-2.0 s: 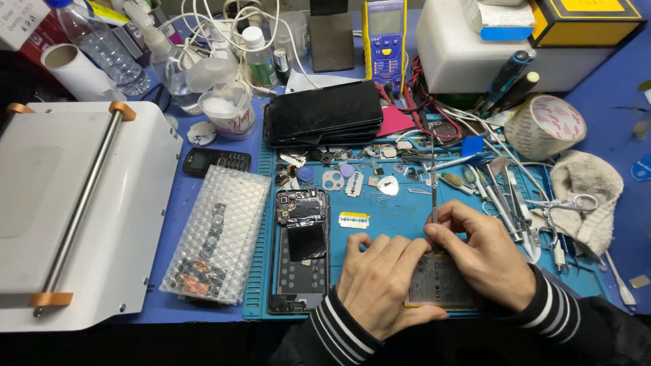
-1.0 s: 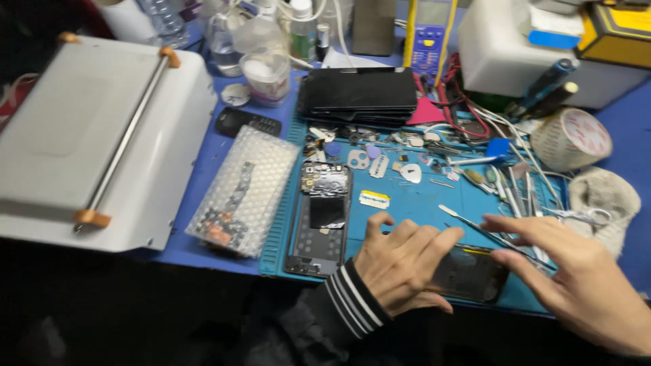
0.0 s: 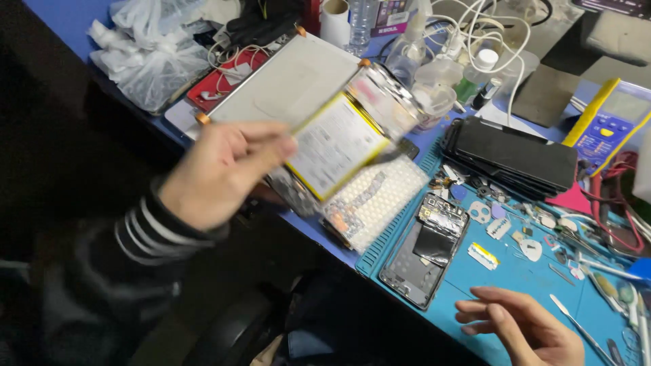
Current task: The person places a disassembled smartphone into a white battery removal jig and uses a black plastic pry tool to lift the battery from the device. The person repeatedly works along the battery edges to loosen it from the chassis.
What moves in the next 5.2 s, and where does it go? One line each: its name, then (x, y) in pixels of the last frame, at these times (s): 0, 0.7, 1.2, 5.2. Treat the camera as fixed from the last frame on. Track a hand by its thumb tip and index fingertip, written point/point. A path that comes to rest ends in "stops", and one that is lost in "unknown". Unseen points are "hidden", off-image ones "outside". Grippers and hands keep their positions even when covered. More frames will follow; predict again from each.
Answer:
disassembled smartphone with yellow-edged battery: (344, 137) (283, 79) (293, 73) (257, 73)
left hand: (292, 150)/(313, 141) (253, 90)/(237, 69) (284, 109)/(264, 65) unknown
right hand: (495, 308)/(480, 294) (508, 309)/(499, 302) (509, 311)/(499, 304) (253, 240)/(256, 259)

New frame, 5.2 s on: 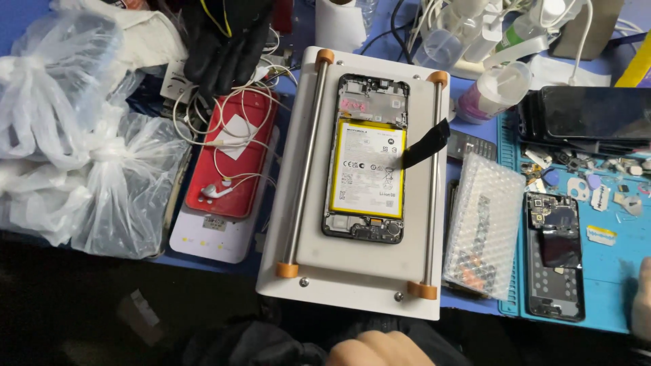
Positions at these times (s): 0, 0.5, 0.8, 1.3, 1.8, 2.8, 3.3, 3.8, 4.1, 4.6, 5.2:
black plastic pry tool: (426, 144) (426, 144) (426, 144) (416, 132) (421, 137) (425, 144) (427, 140) (413, 154) (434, 146) (432, 147) (431, 134)
right hand: (386, 330)/(400, 348) (386, 230)/(373, 230) unknown

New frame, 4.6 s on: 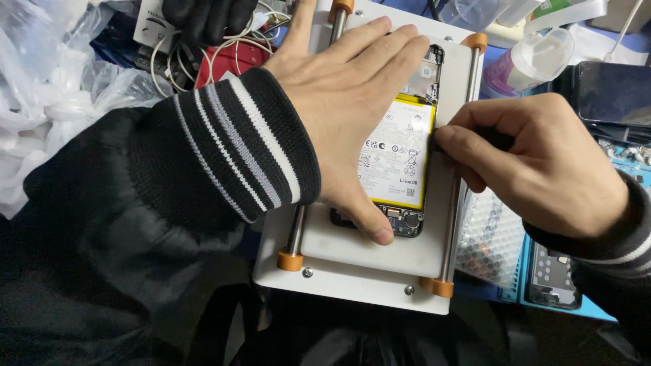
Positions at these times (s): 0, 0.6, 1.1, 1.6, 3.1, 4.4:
black plastic pry tool: (478, 136) (482, 120) (487, 139) (479, 126) (496, 143) (472, 225)
left hand: (381, 246)/(412, 37) (386, 243)/(415, 21) (384, 244)/(416, 24) (382, 246)/(414, 29) (376, 246)/(413, 34) (381, 247)/(416, 37)
right hand: (451, 143)/(460, 179) (448, 128)/(452, 139) (455, 146)/(457, 170) (439, 142)/(439, 147) (513, 146)/(477, 129) (473, 232)/(452, 204)

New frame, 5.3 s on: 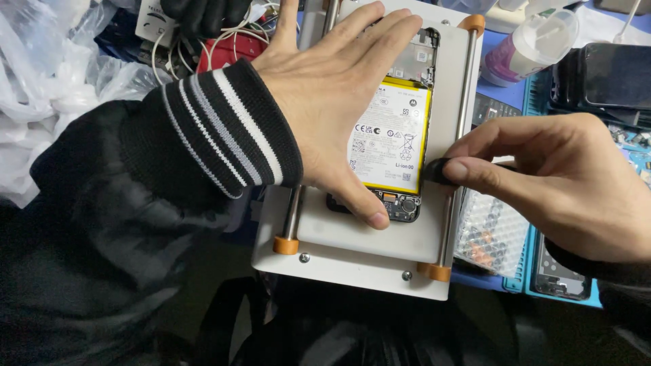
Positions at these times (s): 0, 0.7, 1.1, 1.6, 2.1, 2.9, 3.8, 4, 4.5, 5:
black plastic pry tool: (441, 171) (436, 173) (433, 172) (433, 164) (442, 118) (440, 134) (482, 128) (477, 128) (470, 130) (487, 138)
right hand: (457, 175)/(448, 177) (448, 172)/(452, 203) (445, 175)/(453, 192) (443, 168)/(449, 185) (452, 122)/(459, 134) (447, 130)/(456, 158) (450, 139)/(452, 162) (447, 143)/(449, 159) (443, 145)/(445, 159) (514, 155)/(492, 142)

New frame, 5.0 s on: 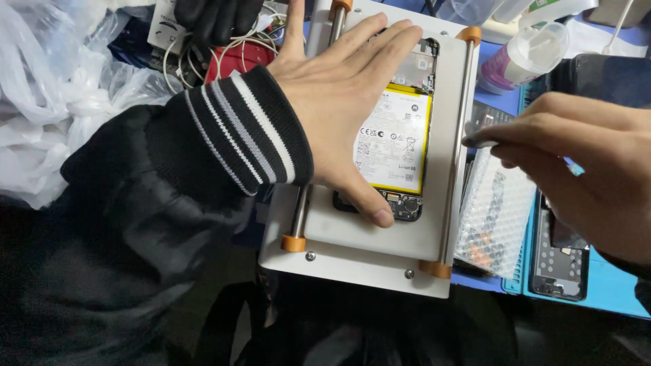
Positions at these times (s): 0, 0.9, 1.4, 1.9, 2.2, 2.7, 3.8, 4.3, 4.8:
disassembled smartphone with yellow-edged battery: (389, 127) (394, 112) (394, 112) (394, 112) (393, 126) (402, 125) (407, 134) (408, 135) (404, 141)
black plastic pry tool: (481, 141) (558, 251) (570, 220) (534, 179) (517, 161) (484, 138) (477, 147) (495, 149) (484, 169)
left hand: (383, 232)/(405, 27) (578, 251)/(598, 254) (590, 256)/(637, 275) (387, 226)/(410, 34) (392, 230)/(403, 32) (397, 228)/(393, 38) (411, 243)/(385, 42) (409, 242)/(384, 44) (404, 244)/(398, 33)
right hand: (506, 157)/(485, 145) (603, 266)/(533, 230) (589, 232)/(578, 231) (528, 182)/(516, 195) (489, 169)/(497, 184) (470, 152)/(481, 173) (471, 165)/(473, 166) (460, 167)/(468, 177) (454, 170)/(458, 180)

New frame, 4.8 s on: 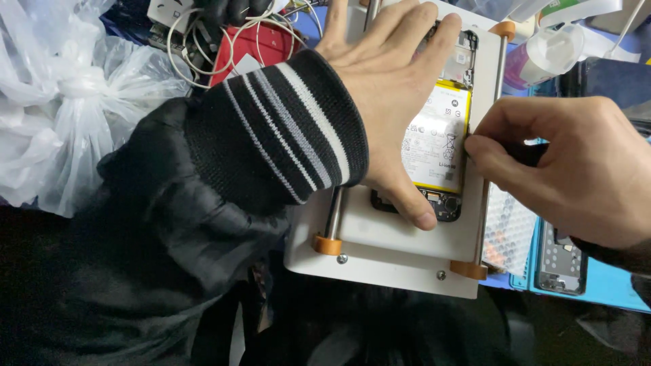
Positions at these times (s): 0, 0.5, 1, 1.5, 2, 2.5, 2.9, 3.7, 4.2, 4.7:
disassembled smartphone with yellow-edged battery: (435, 122) (435, 119) (434, 119) (452, 113) (453, 113) (453, 113) (453, 113) (443, 122) (437, 123) (436, 126)
black plastic pry tool: (517, 153) (510, 139) (511, 105) (519, 108) (471, 94) (453, 111) (532, 131) (521, 136) (508, 144) (512, 139)
left hand: (427, 226)/(445, 5) (428, 233)/(448, 7) (437, 231)/(448, 2) (442, 232)/outside (368, 260)/(445, 6) (363, 231)/(473, 15) (401, 248)/(465, 3) (417, 238)/(461, 29) (418, 235)/(456, 16) (418, 237)/(452, 28)
right hand: (483, 153)/(485, 163) (473, 126)/(481, 134) (472, 101)/(479, 114) (491, 102)/(479, 108) (595, 118)/(554, 107) (451, 98)/(494, 100) (514, 124)/(539, 113) (499, 125)/(503, 116) (494, 119)/(497, 131) (484, 126)/(480, 140)

